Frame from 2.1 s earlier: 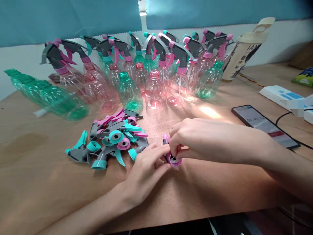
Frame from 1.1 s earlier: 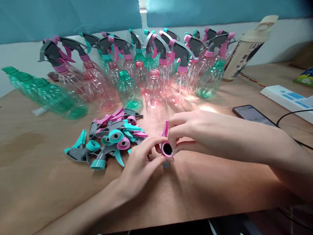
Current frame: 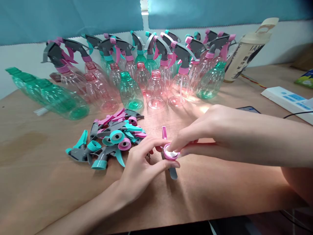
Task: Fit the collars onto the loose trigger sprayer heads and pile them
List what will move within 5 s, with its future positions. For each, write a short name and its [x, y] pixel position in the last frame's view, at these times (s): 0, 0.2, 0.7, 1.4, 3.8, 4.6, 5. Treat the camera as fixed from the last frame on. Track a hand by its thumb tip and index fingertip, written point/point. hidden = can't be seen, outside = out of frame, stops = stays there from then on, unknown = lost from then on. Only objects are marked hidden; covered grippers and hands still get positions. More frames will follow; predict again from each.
pink and grey trigger sprayer head: [170, 153] [170, 154] [169, 154] [170, 155] [167, 155] [163, 151] [167, 152]
left hand: [176, 161]/[172, 147] [177, 161]/[174, 150] [177, 163]/[172, 150] [176, 163]/[173, 150] [172, 158]/[171, 155] [169, 154]/[171, 150] [175, 159]/[174, 151]

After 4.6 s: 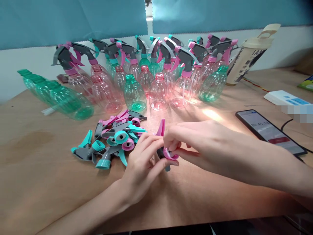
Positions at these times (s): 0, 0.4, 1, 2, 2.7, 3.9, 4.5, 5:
pink and grey trigger sprayer head: [167, 151] [170, 153] [176, 155] [138, 159] [152, 135] [148, 140] hidden hidden
white sprayer gasket ring: hidden [174, 154] [179, 158] [137, 157] [153, 135] hidden hidden hidden
pile of trigger sprayer heads: [114, 140] [114, 140] [114, 140] [114, 140] [122, 142] [128, 136] [122, 143] [129, 141]
left hand: [172, 155]/[174, 151] [178, 159]/[177, 152] [184, 164]/[182, 152] [144, 165]/[140, 148] [126, 150]/[127, 130] [106, 133]/[115, 129] [78, 172]/[85, 155] [102, 170]/[97, 167]
right hand: [183, 145]/[178, 153] [186, 145]/[180, 154] [189, 149]/[189, 159] [138, 186]/[135, 153] [156, 137]/[147, 135] [129, 142]/[129, 119] [136, 155]/[134, 124] [135, 173]/[134, 137]

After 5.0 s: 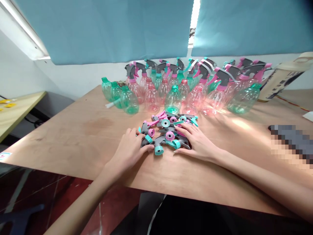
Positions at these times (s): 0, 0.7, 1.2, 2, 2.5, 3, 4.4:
teal and grey trigger sprayer head: hidden [166, 141] [216, 146] [215, 148] [214, 145] [213, 146] [219, 150]
white sprayer gasket ring: hidden [166, 143] [216, 148] [217, 150] [216, 148] [215, 148] [222, 153]
left hand: [153, 145]/[147, 144] [166, 150]/[166, 138] [214, 156]/[218, 147] [211, 156]/[220, 147] [211, 155]/[217, 144] [211, 155]/[217, 144] [212, 157]/[228, 149]
right hand: [176, 153]/[174, 128] [185, 150]/[183, 127] [233, 131]/[227, 132] [222, 129]/[222, 124] [222, 153]/[222, 150] [217, 153]/[216, 145] [217, 156]/[221, 152]

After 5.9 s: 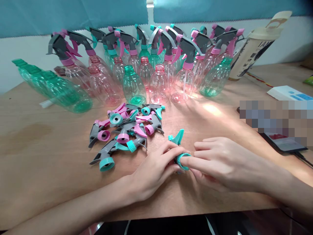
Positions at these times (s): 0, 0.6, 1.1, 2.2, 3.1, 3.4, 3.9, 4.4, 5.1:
white sprayer gasket ring: hidden hidden [197, 151] [185, 160] [182, 159] [185, 159] [183, 160] [186, 162] [183, 159]
right hand: [194, 164]/[191, 169] [191, 164]/[202, 174] [211, 153]/[205, 157] [198, 162]/[194, 164] [189, 161]/[187, 161] [197, 158]/[197, 160] [190, 163]/[184, 157] [196, 164]/[189, 163] [201, 165]/[194, 160]

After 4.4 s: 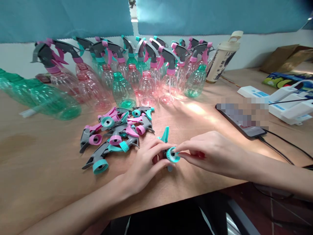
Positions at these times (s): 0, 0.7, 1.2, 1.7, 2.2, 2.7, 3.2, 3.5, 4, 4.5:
teal and grey trigger sprayer head: [170, 153] [169, 151] [171, 153] [165, 148] [163, 144] [166, 129] [183, 113] [192, 113] [206, 115] [205, 119]
white sprayer gasket ring: [173, 154] [171, 153] [172, 154] [167, 149] [165, 145] hidden hidden hidden hidden hidden
left hand: [173, 161]/[177, 150] [169, 159]/[174, 144] [168, 160]/[176, 144] [168, 158]/[169, 141] [166, 155]/[163, 140] [161, 153]/[165, 141] [161, 155]/[166, 148] [163, 159]/[167, 158] [164, 162]/[169, 162] [163, 159]/[169, 160]
right hand: [182, 154]/[176, 155] [185, 153]/[179, 151] [178, 165]/[172, 155] [173, 162]/[167, 153] [164, 154]/[158, 139] [161, 137]/[162, 135] [178, 115]/[178, 114] [180, 113]/[182, 111] [164, 132]/[168, 134] [200, 122]/[206, 115]

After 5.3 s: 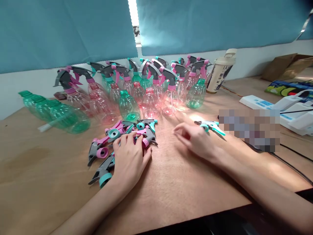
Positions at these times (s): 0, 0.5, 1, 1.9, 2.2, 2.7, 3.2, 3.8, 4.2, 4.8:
pink and grey trigger sprayer head: hidden [147, 158] [148, 163] [136, 156] [135, 157] [143, 154] [174, 153] [168, 147] [165, 145] [165, 147]
pile of trigger sprayer heads: [122, 145] [123, 149] [123, 151] [109, 153] [111, 153] [111, 149] [108, 147] stops
left hand: [148, 147]/[144, 138] [142, 161]/[141, 153] [121, 148]/[125, 138] [70, 184]/[81, 172] [87, 182]/[93, 168] [90, 169]/[95, 158] [170, 175]/[167, 154] [173, 151]/[172, 138] [166, 150]/[169, 136] [169, 152]/[168, 141]
right hand: [175, 135]/[174, 134] [143, 146]/[141, 123] [135, 163]/[131, 140] [118, 151]/[128, 127] [123, 162]/[127, 138] [140, 165]/[138, 154] [174, 161]/[168, 158] [175, 153]/[164, 146] [167, 157]/[163, 142] [173, 146]/[177, 140]

